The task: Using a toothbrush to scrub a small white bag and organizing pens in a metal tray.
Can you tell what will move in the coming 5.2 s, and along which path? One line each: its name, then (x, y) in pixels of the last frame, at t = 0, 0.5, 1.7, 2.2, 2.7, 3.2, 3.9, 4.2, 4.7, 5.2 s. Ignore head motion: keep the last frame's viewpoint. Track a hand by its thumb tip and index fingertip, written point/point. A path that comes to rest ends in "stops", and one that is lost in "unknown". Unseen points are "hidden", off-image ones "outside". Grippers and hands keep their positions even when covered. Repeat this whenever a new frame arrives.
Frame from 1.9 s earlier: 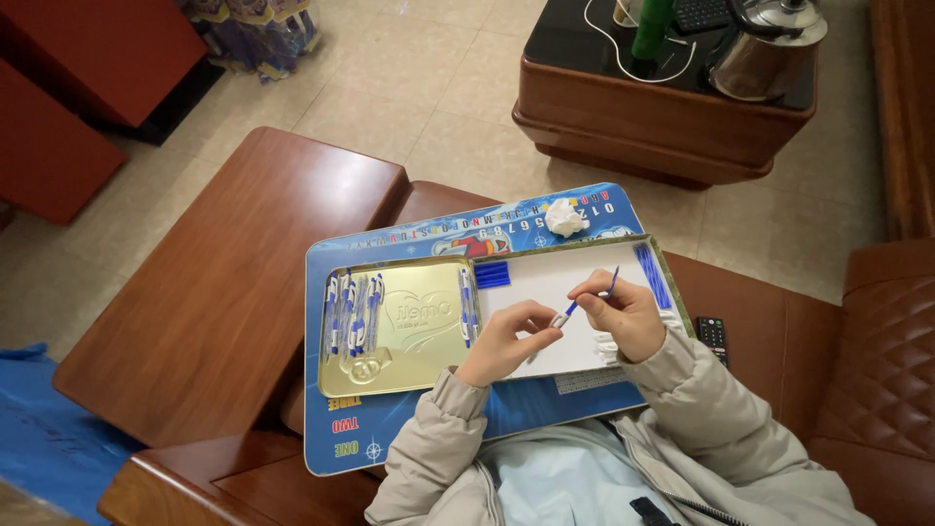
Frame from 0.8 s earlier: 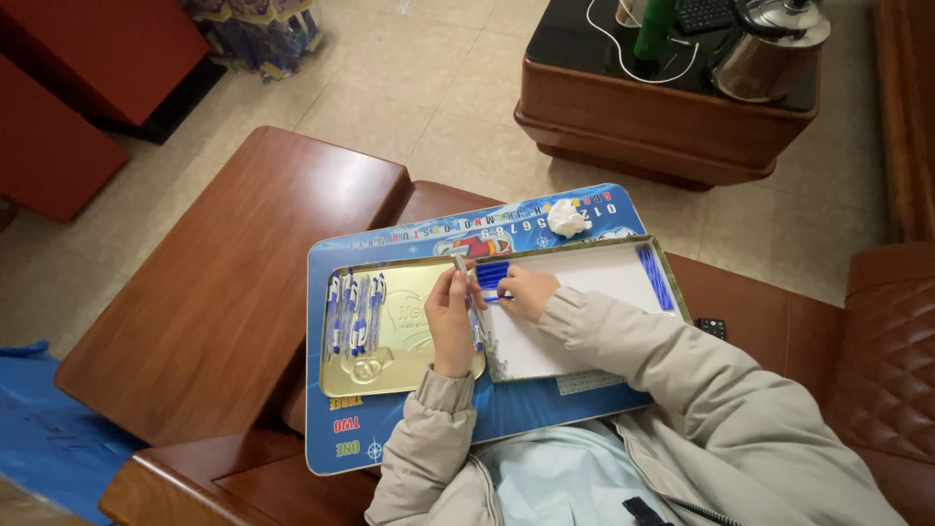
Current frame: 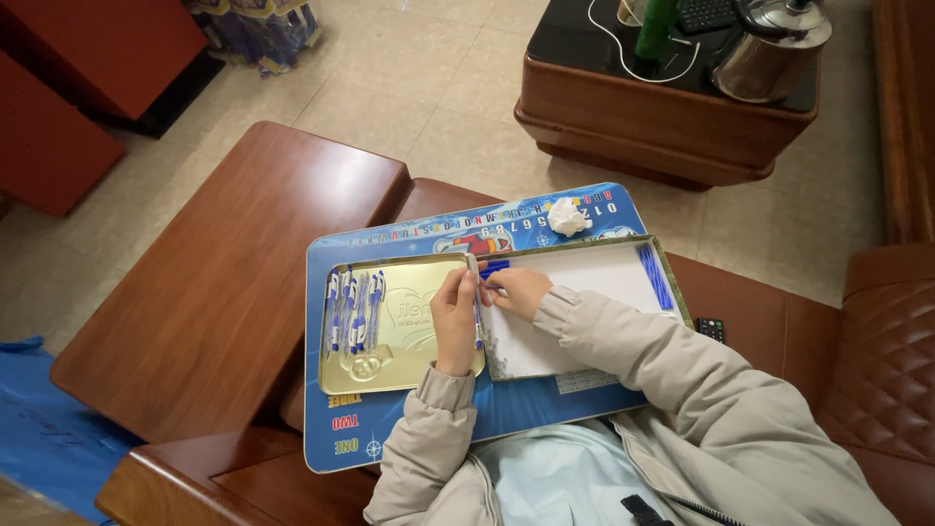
clear pen barrel: (475, 286) (487, 276) (653, 243) (634, 326) (626, 322) stops
blue ink refill: hidden hidden (537, 276) (539, 272) (539, 271) (539, 269) (538, 269) (567, 287) (516, 262) (467, 238)
left hand: (469, 272)/(482, 266) (478, 272)/(471, 260) (536, 305)/(541, 297) (535, 304)/(540, 298) (535, 304)/(540, 298) (535, 303)/(539, 299) (535, 303)/(540, 299) (545, 317)/(547, 315) (491, 279)/(498, 274) (478, 273)/(485, 269)
right hand: (490, 296)/(488, 288) (523, 287)/(511, 278) (629, 248)/(618, 237) (627, 328)/(628, 325) (633, 327)/(630, 320) (633, 316)/(635, 313) (632, 314)/(635, 311) (600, 282)/(589, 246) (559, 273)/(544, 266) (489, 333)/(489, 323)

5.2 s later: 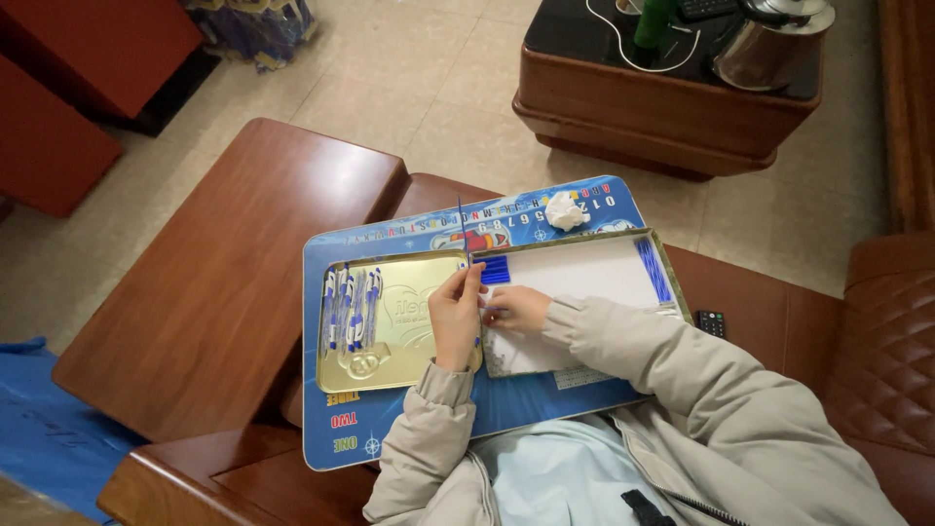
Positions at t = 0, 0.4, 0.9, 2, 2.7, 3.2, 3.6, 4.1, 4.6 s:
blue ink refill: (463, 234) (454, 232) (449, 230) (596, 241) (654, 271) stops
left hand: (475, 268)/(482, 264) (469, 267)/(476, 262) (467, 266)/(473, 260) (538, 307)/(544, 296) (535, 302)/(544, 284) (527, 305)/(534, 285) (400, 290)/(385, 283) (399, 304)/(382, 298) (390, 309)/(376, 306)
right hand: (488, 328)/(488, 318) (486, 330)/(486, 323) (486, 325)/(486, 319) (575, 243)/(575, 239) (645, 258)/(653, 260) (643, 256)/(667, 242) (632, 261)/(659, 228) (643, 252)/(664, 217) (638, 245)/(656, 213)

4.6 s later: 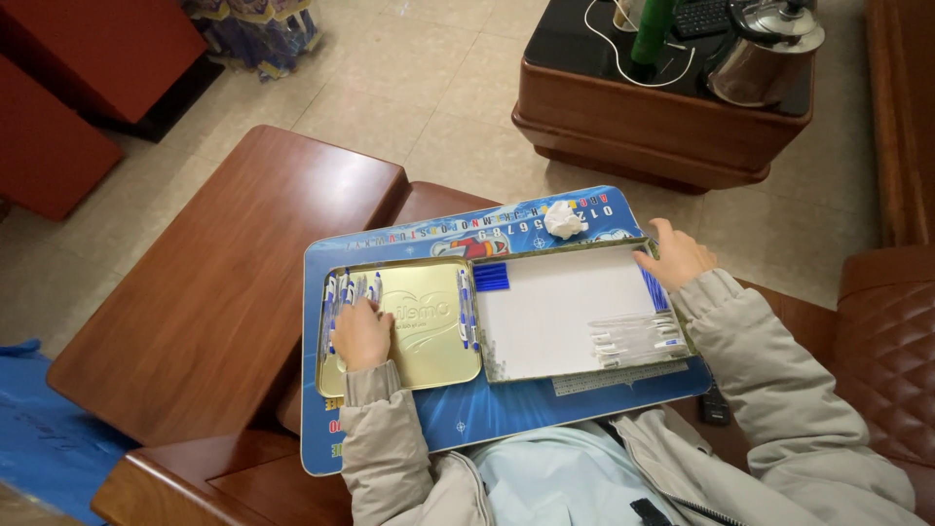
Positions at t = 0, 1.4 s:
blue and white pen: (358, 292) (543, 322)
left hand: (390, 315)/(376, 312) (545, 312)/(549, 300)
right hand: (635, 254)/(653, 223) (594, 279)/(571, 270)

